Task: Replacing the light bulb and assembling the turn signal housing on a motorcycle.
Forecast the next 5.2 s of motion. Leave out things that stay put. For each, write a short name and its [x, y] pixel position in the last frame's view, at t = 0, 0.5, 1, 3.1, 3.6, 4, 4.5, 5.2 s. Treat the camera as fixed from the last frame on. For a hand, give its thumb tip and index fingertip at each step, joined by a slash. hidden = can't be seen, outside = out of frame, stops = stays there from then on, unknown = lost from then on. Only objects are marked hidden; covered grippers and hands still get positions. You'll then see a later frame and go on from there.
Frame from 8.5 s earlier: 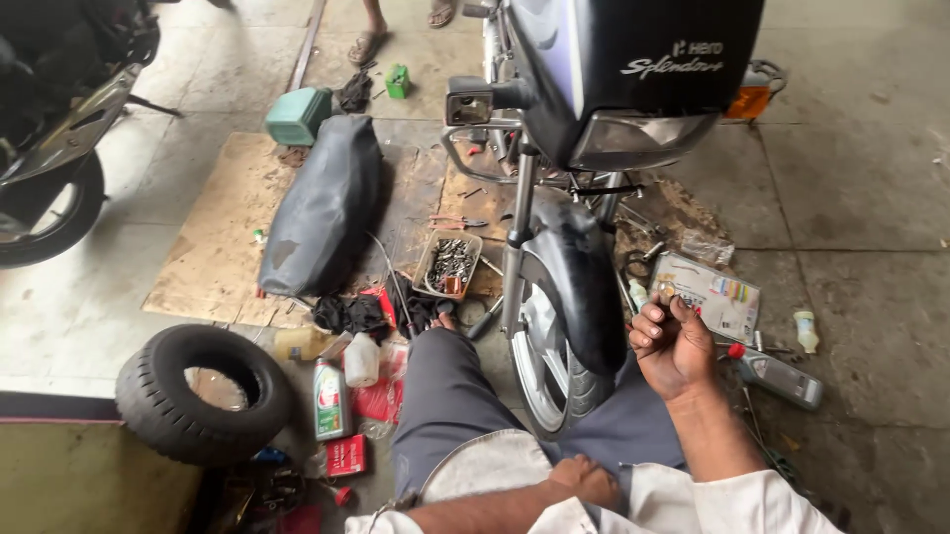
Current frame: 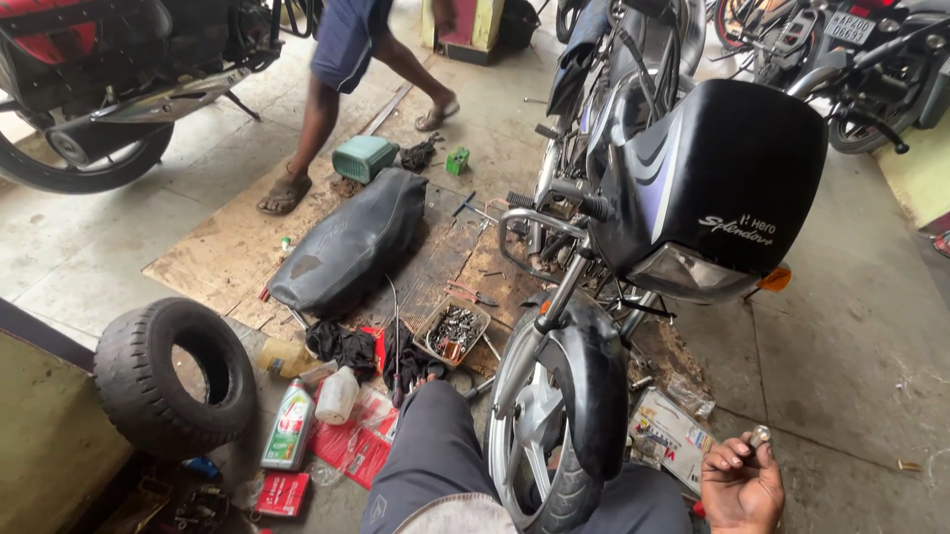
small light bulb: [758, 436] [767, 443] [761, 456] hidden [700, 501] outside hidden hidden
right hand: [769, 444]/[750, 439] [777, 452]/[760, 445] [774, 466]/[755, 458] [636, 485]/[642, 488] [703, 507]/[690, 499] outside outside outside

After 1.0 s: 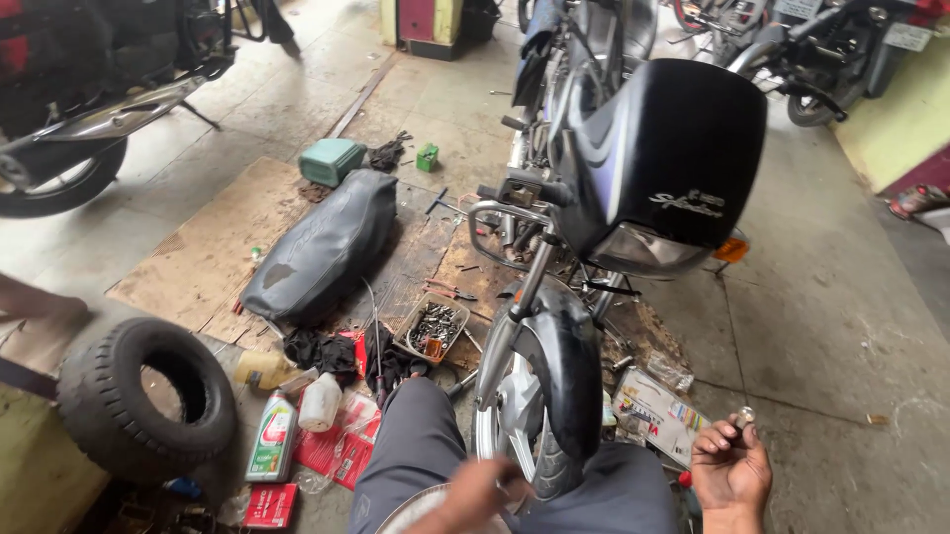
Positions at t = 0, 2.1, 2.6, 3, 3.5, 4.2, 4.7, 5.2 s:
small light bulb: [744, 418] hidden [691, 467] outside hidden hidden [777, 369] [712, 403]
right hand: [756, 427]/[738, 421] [630, 457]/[636, 460] [694, 473]/[682, 466] outside outside outside [788, 383]/[767, 383] [718, 414]/[702, 413]

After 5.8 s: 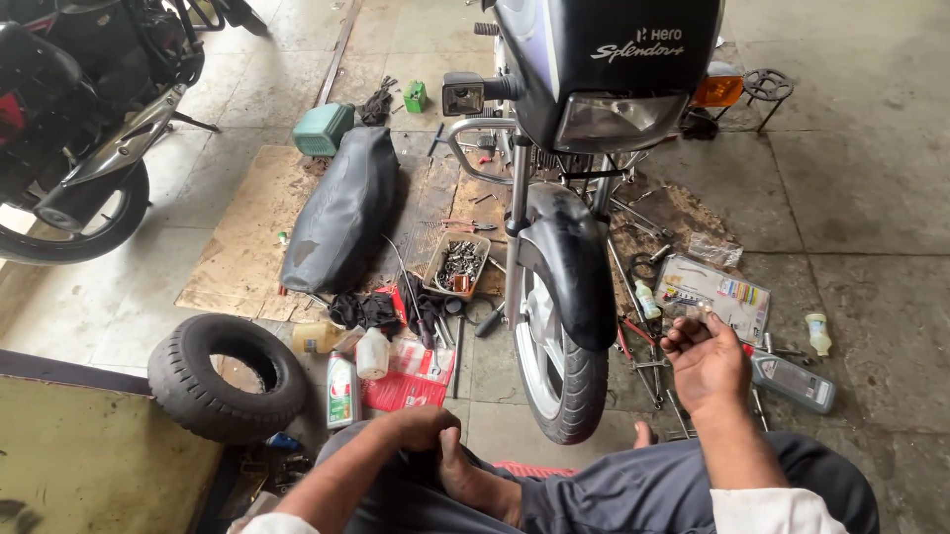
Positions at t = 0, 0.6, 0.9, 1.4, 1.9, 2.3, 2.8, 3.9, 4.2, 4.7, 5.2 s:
small light bulb: [699, 311] [698, 312] [693, 315] [690, 313] [690, 313] [684, 313] [678, 313] [671, 313] stops
left hand: [444, 443]/[454, 442] [455, 440]/[455, 434] [455, 447]/[465, 445] [457, 448]/[460, 445] [453, 448]/[456, 444] [450, 449]/[463, 448] [455, 450]/[464, 449] [455, 252]/[447, 251] [483, 130]/[469, 116] [484, 114]/[479, 110] [479, 116]/[480, 110]
right hand: [715, 316]/[698, 318] [713, 318]/[696, 322] [708, 318]/[691, 321] [704, 317]/[685, 320] [697, 316]/[683, 320] [695, 316]/[682, 320] [690, 315]/[677, 320] [681, 317]/[667, 321] [685, 323]/[670, 327] stops

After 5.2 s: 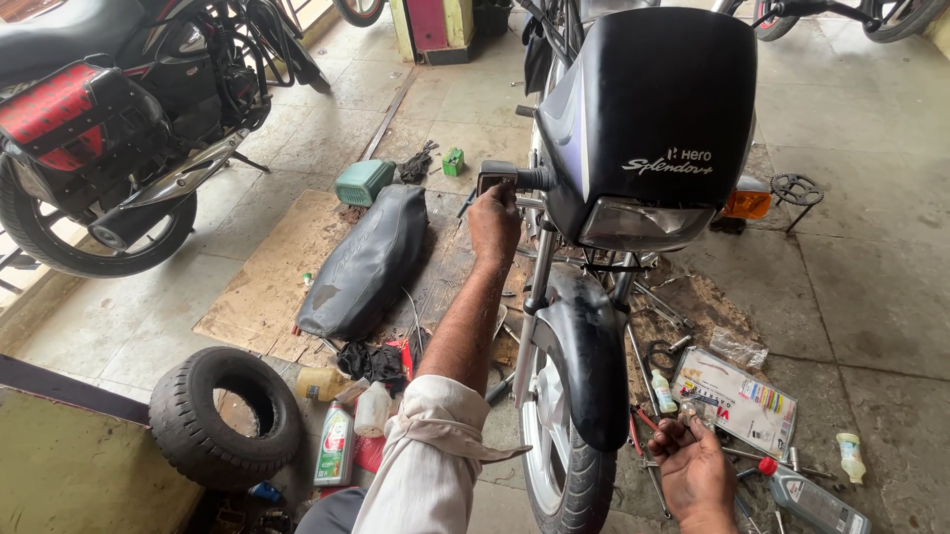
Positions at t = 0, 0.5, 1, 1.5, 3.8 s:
small light bulb: [689, 412] [688, 412] [696, 414] [771, 477] [605, 359]
left hand: [510, 189]/[511, 184] [484, 292]/[491, 296] [413, 392]/[393, 357] outside [411, 470]/[413, 448]
right hand: [699, 421]/[680, 420] [697, 421]/[678, 424] [708, 422]/[688, 422] [793, 500]/[769, 499] [628, 374]/[601, 373]

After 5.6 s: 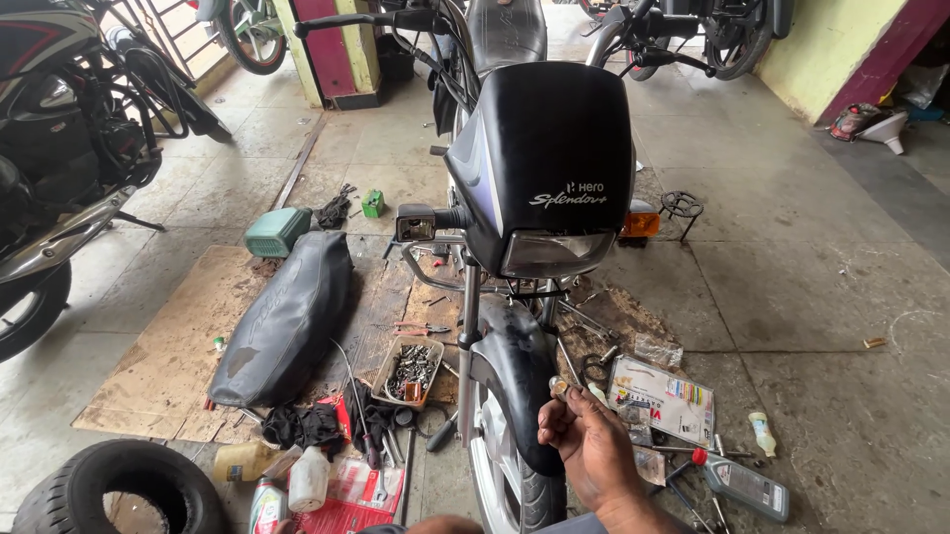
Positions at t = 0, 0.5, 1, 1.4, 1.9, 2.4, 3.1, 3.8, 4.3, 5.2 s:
small light bulb: [560, 387] [566, 387] [562, 382] [581, 373] [602, 362] hidden hidden [481, 464] [474, 472] hidden
black and amber turn signal assembly: hidden hidden hidden outside outside outside [114, 502] [296, 533] [335, 505] outside
right hand: [577, 391]/[554, 397] [583, 391]/[556, 395] [579, 387]/[561, 396] [609, 379]/[590, 390] [621, 374]/[601, 378] [633, 367]/[612, 376] [476, 426]/[466, 434] [479, 447]/[460, 439] [477, 488]/[451, 455] outside

